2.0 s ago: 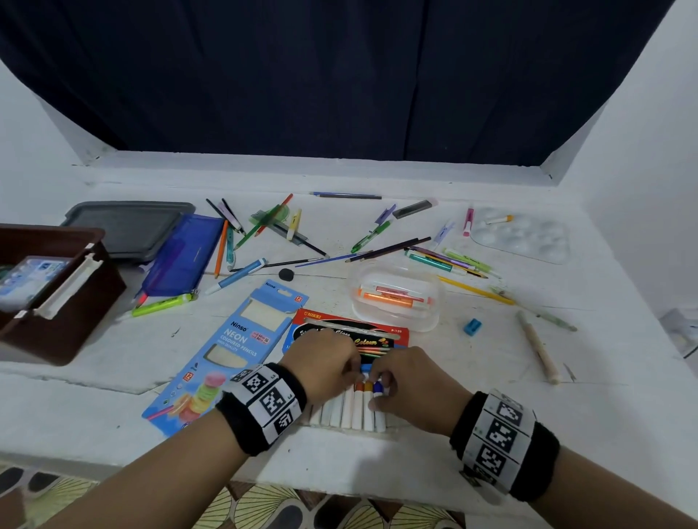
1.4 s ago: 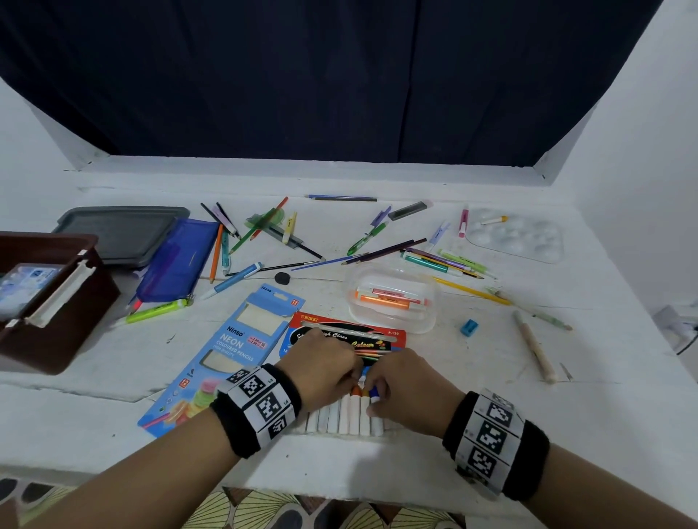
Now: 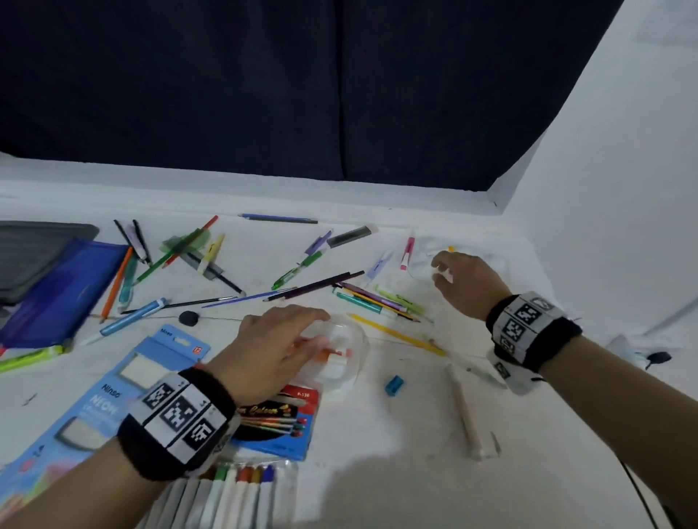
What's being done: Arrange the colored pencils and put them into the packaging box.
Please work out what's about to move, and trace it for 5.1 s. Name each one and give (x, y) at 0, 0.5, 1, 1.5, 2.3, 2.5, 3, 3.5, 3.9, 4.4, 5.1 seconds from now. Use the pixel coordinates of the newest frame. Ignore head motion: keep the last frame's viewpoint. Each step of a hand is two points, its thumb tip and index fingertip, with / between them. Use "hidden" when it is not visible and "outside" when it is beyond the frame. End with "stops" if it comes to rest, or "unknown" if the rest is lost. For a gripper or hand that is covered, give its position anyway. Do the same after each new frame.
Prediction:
clear tray of paint tubes: (224, 496) (224, 496) (224, 496) (224, 496) (234, 485) (234, 485) (230, 487) (231, 485) (223, 486) (232, 481) (324, 473)
yellow-capped paint tube: (448, 250) (423, 274) (386, 308) (329, 362) hidden hidden hidden hidden hidden hidden hidden
water colour box: (273, 420) (273, 420) (273, 420) (273, 420) (273, 420) (273, 420) (273, 420) (273, 420) (273, 420) (259, 404) (260, 414)
left hand: (324, 338)/(332, 320) (322, 324)/(326, 318) (306, 325)/(316, 320) (204, 416)/(219, 402) (139, 505)/(172, 446) (134, 517)/(171, 451) outside/(173, 448) (39, 512)/(129, 448) (79, 514)/(139, 461) (190, 419)/(218, 392) (202, 459)/(248, 385)
right hand: (437, 275)/(434, 268) (434, 251)/(428, 249) (424, 249)/(415, 244) (317, 375)/(310, 373) (263, 508)/(260, 483) (265, 507)/(253, 482) (248, 522)/(249, 486) (221, 502)/(227, 481) (208, 510)/(210, 469) outside/(203, 460) outside/(299, 435)

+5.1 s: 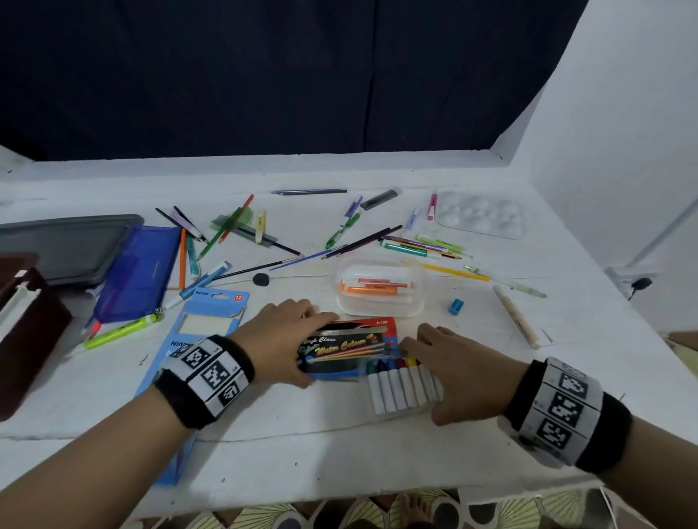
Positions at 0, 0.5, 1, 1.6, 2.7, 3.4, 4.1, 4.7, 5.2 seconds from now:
clear tray of paint tubes: (408, 387) (395, 356) (348, 353) (341, 363) (338, 369) (340, 369) (335, 368) (356, 365) (357, 357)
water colour box: (345, 348) (278, 346) (252, 373) (257, 377) (262, 381) (263, 380) (274, 373) (273, 377) (292, 376)
left hand: (318, 377)/(340, 317) (253, 393)/(271, 318) (219, 425)/(246, 343) (229, 425)/(252, 342) (287, 400)/(296, 341) (286, 401)/(296, 342) (293, 390)/(305, 336) (242, 407)/(253, 342) (263, 406)/(266, 336)
right hand: (422, 415)/(397, 345) (393, 386)/(391, 335) (345, 384)/(348, 332) (353, 391)/(337, 330) (349, 390)/(324, 367) (339, 374)/(334, 339) (322, 395)/(314, 343) (361, 388)/(360, 350) (341, 366)/(345, 315)

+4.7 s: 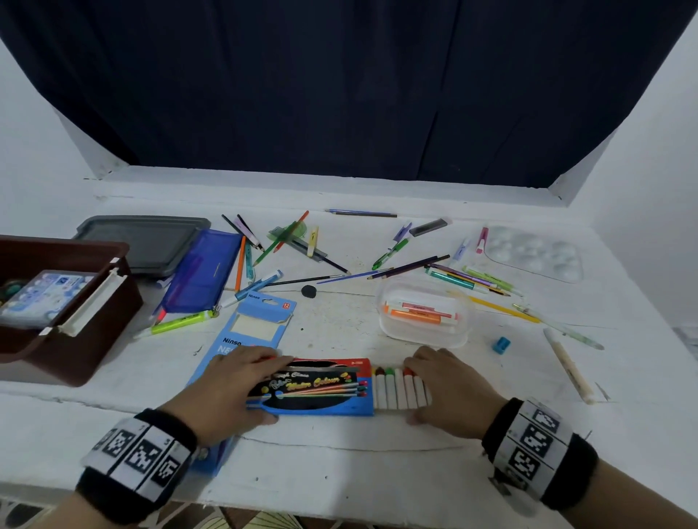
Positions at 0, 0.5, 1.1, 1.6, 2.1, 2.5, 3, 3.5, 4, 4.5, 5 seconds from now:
water colour box: (312, 387) (330, 390) (322, 395) (304, 342) (151, 280) outside outside outside (8, 340) stops
blue neon coloured pencil box: (242, 342) (242, 342) (242, 342) (242, 342) (242, 342) (242, 342) (242, 342) (242, 342) (242, 342) (242, 342) (206, 362)
left hand: (281, 412)/(299, 350) (301, 415)/(311, 347) (306, 416)/(309, 354) (236, 334)/(236, 301) (3, 268)/(35, 257) outside outside outside outside (68, 293)/(87, 291) (200, 329)/(226, 328)
right hand: (398, 414)/(399, 374) (380, 388)/(388, 338) (342, 435)/(344, 365) (323, 386)/(322, 325) (152, 314)/(159, 265) outside outside outside outside (190, 331)/(190, 325) (254, 359)/(259, 338)

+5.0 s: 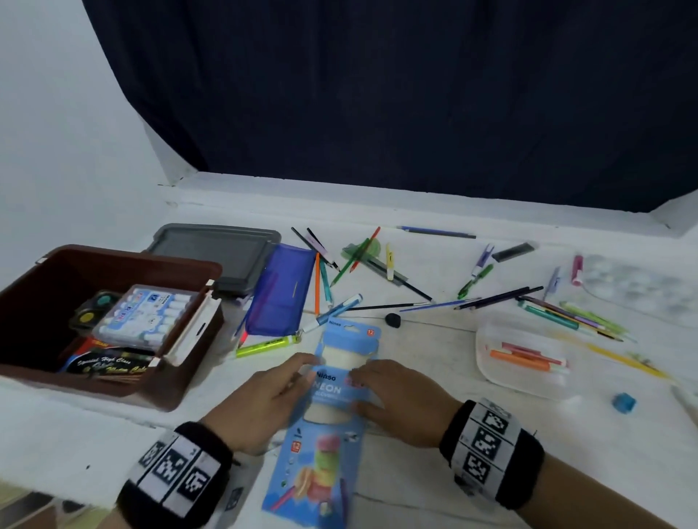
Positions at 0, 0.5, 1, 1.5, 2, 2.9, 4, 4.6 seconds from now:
blue neon coloured pencil box: (328, 417) (376, 419) (379, 425) (379, 425) (383, 418) stops
orange pencil: (317, 286) (317, 286) (317, 286) (317, 286) (317, 277) (318, 284) (358, 319) (366, 306)
green pencil: (349, 263) (349, 263) (349, 263) (349, 263) (349, 263) (352, 265) (407, 331) (394, 308)
left hand: (312, 372)/(326, 365) (352, 369)/(356, 385) (363, 358)/(371, 334) (352, 338)/(360, 336) (314, 304)/(321, 298) (311, 297)/(325, 286) (354, 296)/(361, 288) (372, 276)/(376, 273)
right hand: (353, 401)/(351, 373) (394, 399)/(385, 361) (394, 404)/(384, 367) (395, 408)/(381, 372) (371, 309)/(371, 305) (356, 277)/(343, 279) (434, 297)/(432, 296) (407, 266)/(406, 264)

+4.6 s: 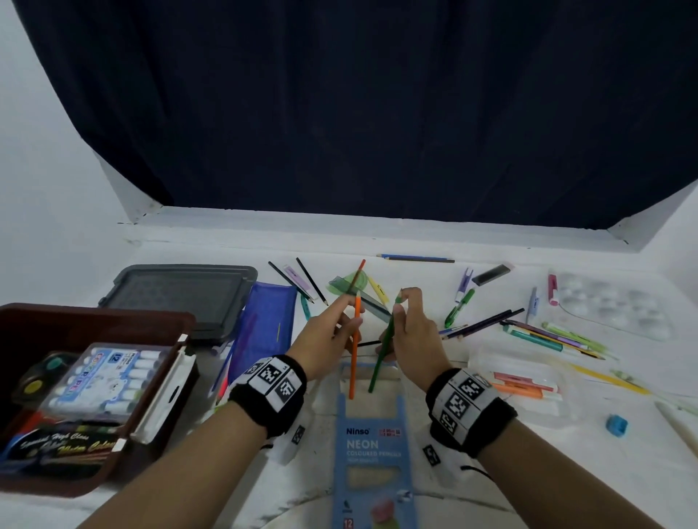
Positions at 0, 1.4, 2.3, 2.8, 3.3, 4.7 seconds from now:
blue neon coloured pencil box: (374, 458) (369, 470) (371, 476) (368, 477) (368, 456) (368, 456)
orange pencil: (354, 346) (339, 381) stops
green pencil: (384, 347) (360, 403) (343, 472) (343, 466) (343, 423) (343, 423)
dark green pencil: (290, 281) (290, 281) (290, 281) (290, 281) (290, 281) (340, 325)
left hand: (359, 316)/(363, 312) (342, 428)/(344, 399) (337, 445)/(338, 384) (341, 443)/(336, 391) (309, 311)/(316, 299) (335, 321)/(345, 320)
right hand: (395, 303)/(394, 301) (358, 398)/(356, 363) (360, 408)/(344, 405) (369, 412)/(339, 416) (358, 315)/(347, 313) (390, 281)/(366, 264)

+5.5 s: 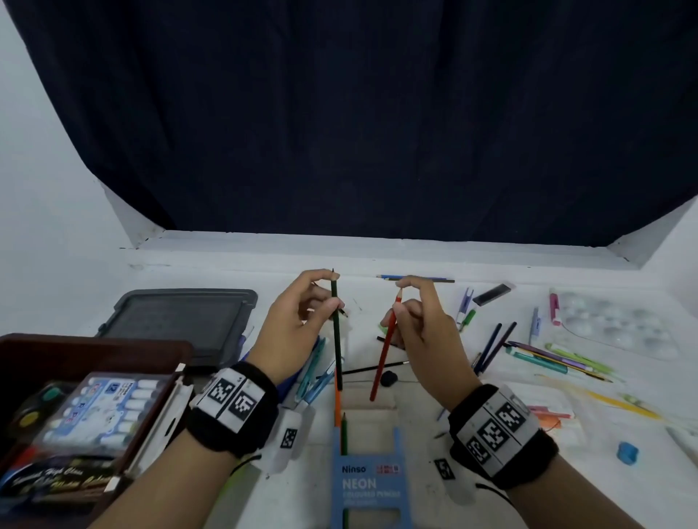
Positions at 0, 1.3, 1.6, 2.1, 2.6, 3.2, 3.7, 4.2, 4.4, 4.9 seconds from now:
blue neon coloured pencil box: (371, 485) (371, 485) (372, 508) (372, 514) (372, 510) (371, 512) (368, 480) stops
orange pencil: (337, 420) (342, 412) (339, 409) (338, 408) (338, 405) (338, 406) (335, 419) stops
dark green pencil: (337, 329) (352, 442) (352, 446) (347, 463) (347, 458) stops
red pencil: (386, 345) (368, 418) (363, 425) (361, 431) (353, 455) stops
black pencil: (319, 302) (319, 302) (319, 302) (319, 302) (319, 302) (319, 302) (319, 302) (325, 290) (330, 296) (362, 304)
dark navy pencil: (394, 347) (394, 347) (394, 347) (394, 347) (394, 347) (394, 347) (395, 352) (396, 334) (399, 308) (401, 267)
left hand: (334, 301)/(339, 280) (355, 431)/(357, 399) (340, 459)/(346, 414) (345, 473)/(342, 409) (345, 474)/(341, 408) (346, 477)/(339, 423) (349, 388)/(350, 372) (330, 307)/(340, 298) (332, 311)/(337, 308) (342, 298)/(359, 301)
right hand: (399, 304)/(394, 290) (372, 411)/(361, 389) (360, 434)/(352, 410) (364, 446)/(349, 440) (371, 460)/(348, 464) (365, 448)/(351, 457) (406, 358)/(400, 361) (415, 339)/(409, 337) (411, 320)/(409, 316) (405, 285)/(405, 282)

